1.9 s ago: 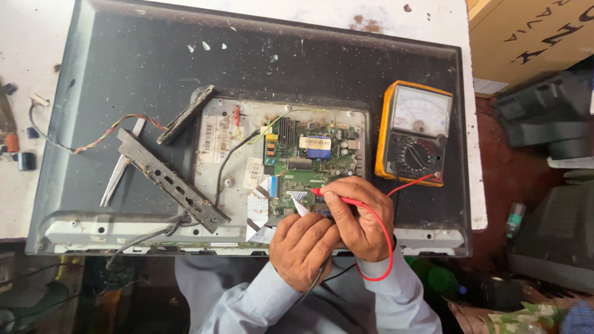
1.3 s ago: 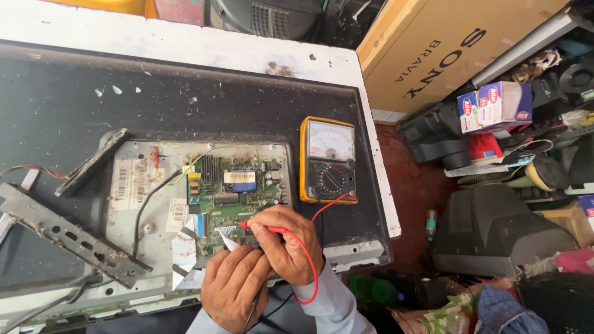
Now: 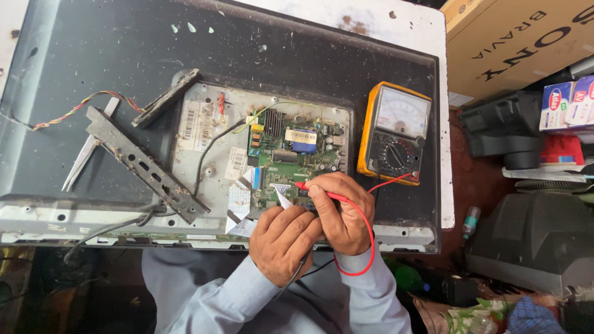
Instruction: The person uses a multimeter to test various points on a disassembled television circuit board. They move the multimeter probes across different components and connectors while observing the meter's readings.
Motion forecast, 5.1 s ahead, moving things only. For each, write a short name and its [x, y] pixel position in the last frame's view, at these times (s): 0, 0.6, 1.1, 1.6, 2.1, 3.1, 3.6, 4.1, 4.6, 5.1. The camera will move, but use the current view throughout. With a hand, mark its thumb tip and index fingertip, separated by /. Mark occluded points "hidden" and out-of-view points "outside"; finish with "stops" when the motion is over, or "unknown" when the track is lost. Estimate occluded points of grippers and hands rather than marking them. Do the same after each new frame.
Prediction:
red multimeter probe: [323, 192] [323, 187] [324, 188] [322, 187] [322, 186] [330, 181] [328, 186] [325, 190] stops
right hand: [316, 186]/[313, 182] [318, 182]/[314, 178] [317, 182]/[312, 179] [316, 181]/[312, 178] [315, 181]/[311, 178] [330, 176]/[322, 175] [325, 181]/[320, 180] [318, 184]/[316, 181] stops

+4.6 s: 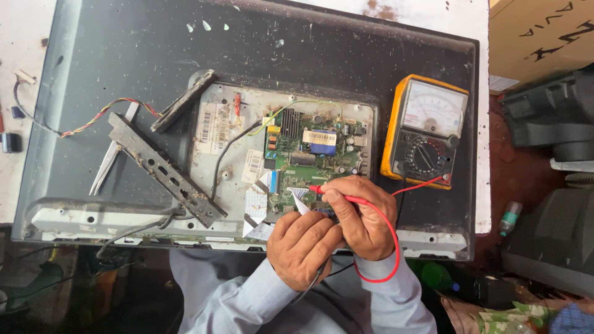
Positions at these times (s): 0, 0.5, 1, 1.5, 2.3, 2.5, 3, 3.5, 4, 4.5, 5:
red multimeter probe: [338, 195] [338, 196] [378, 200] [358, 200] [357, 195] stops
right hand: [332, 190]/[330, 187] [334, 191]/[333, 187] [385, 197]/[376, 191] [353, 194]/[348, 190] [338, 220]/[326, 190] stops

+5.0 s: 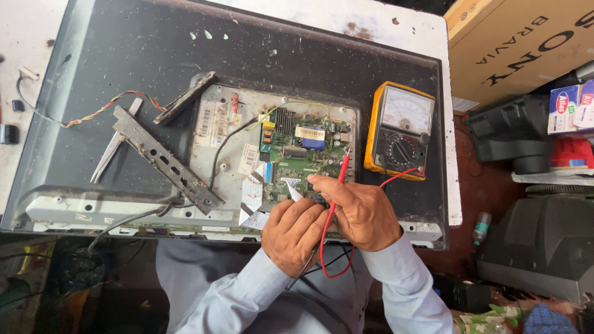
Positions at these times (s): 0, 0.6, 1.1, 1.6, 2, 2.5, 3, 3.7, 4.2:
red multimeter probe: [342, 177] [341, 177] [341, 177] [431, 185] [372, 189] [361, 192] [343, 188] [336, 192] [395, 186]
right hand: [327, 203]/[315, 175] [330, 203]/[315, 175] [329, 203]/[314, 174] [414, 194]/[406, 175] [374, 192]/[367, 175] [354, 192]/[353, 180] [333, 186]/[334, 174] [325, 189]/[326, 176] [393, 186]/[387, 175]

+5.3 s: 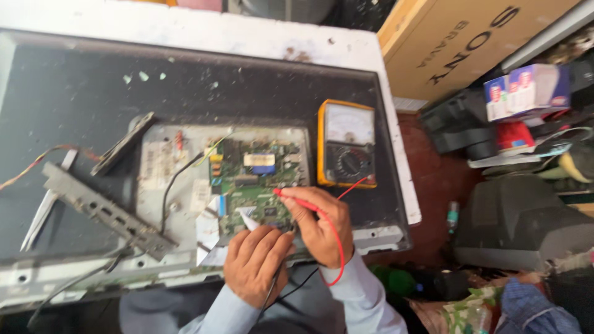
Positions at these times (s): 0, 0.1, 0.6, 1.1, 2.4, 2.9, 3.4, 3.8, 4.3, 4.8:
red multimeter probe: [296, 199] [297, 199] [297, 202] [299, 199] [329, 199] [326, 203] [309, 194] [309, 193] [310, 194] [295, 185]
right hand: [289, 198]/[286, 190] [289, 198]/[286, 190] [290, 200]/[287, 193] [292, 199]/[290, 191] [328, 199]/[321, 193] [320, 201]/[315, 194] [300, 195]/[298, 189] [304, 193]/[300, 188] [301, 193]/[299, 188] [288, 187]/[289, 185]

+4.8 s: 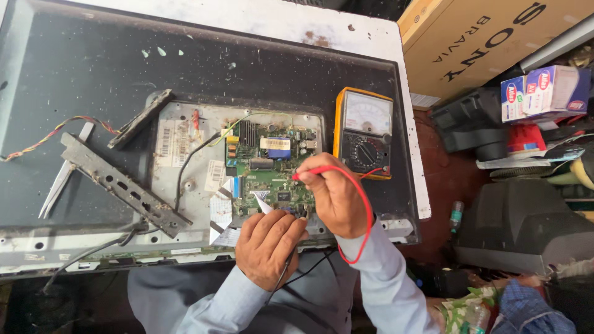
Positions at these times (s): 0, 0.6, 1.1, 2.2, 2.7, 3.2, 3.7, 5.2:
red multimeter probe: [312, 172] [294, 170] [280, 168] [333, 161] [313, 178] [337, 172] [305, 168] [329, 168]
right hand: [305, 173]/[305, 171] [286, 170]/[288, 165] [286, 169]/[283, 160] [328, 163]/[320, 156] [314, 190]/[295, 175] [337, 178]/[326, 163] [292, 170]/[291, 173] [328, 168]/[314, 167]

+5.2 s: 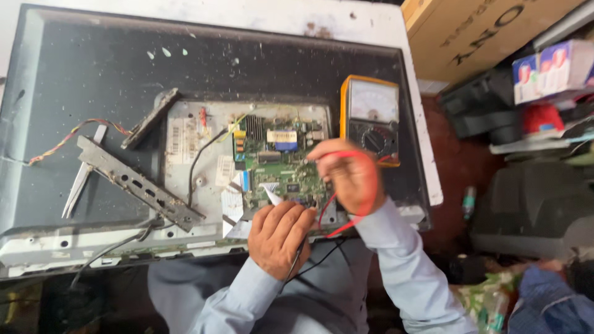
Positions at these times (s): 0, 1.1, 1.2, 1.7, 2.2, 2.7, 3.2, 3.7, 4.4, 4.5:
red multimeter probe: [332, 156] [359, 195] [360, 192] [356, 194] [346, 184] [338, 177] [331, 174] [335, 173] stops
black multimeter probe: [300, 250] [299, 251] [298, 252] [299, 248] [301, 244] [305, 237] [301, 240] [306, 224] [306, 241] [304, 244]
left hand: [306, 228]/[312, 207] [311, 220]/[313, 208] [310, 221]/[312, 208] [310, 221]/[313, 208] [309, 220]/[311, 205] [314, 218]/[311, 206] [315, 215]/[308, 207] [311, 225]/[305, 217] [313, 218]/[314, 205] [313, 220]/[314, 205]
right hand: [332, 157]/[318, 156] [352, 192]/[348, 185] [355, 192]/[350, 184] [347, 192]/[343, 183] [338, 180]/[335, 173] [331, 172]/[328, 168] [324, 171]/[322, 167] [326, 168]/[325, 165] stops

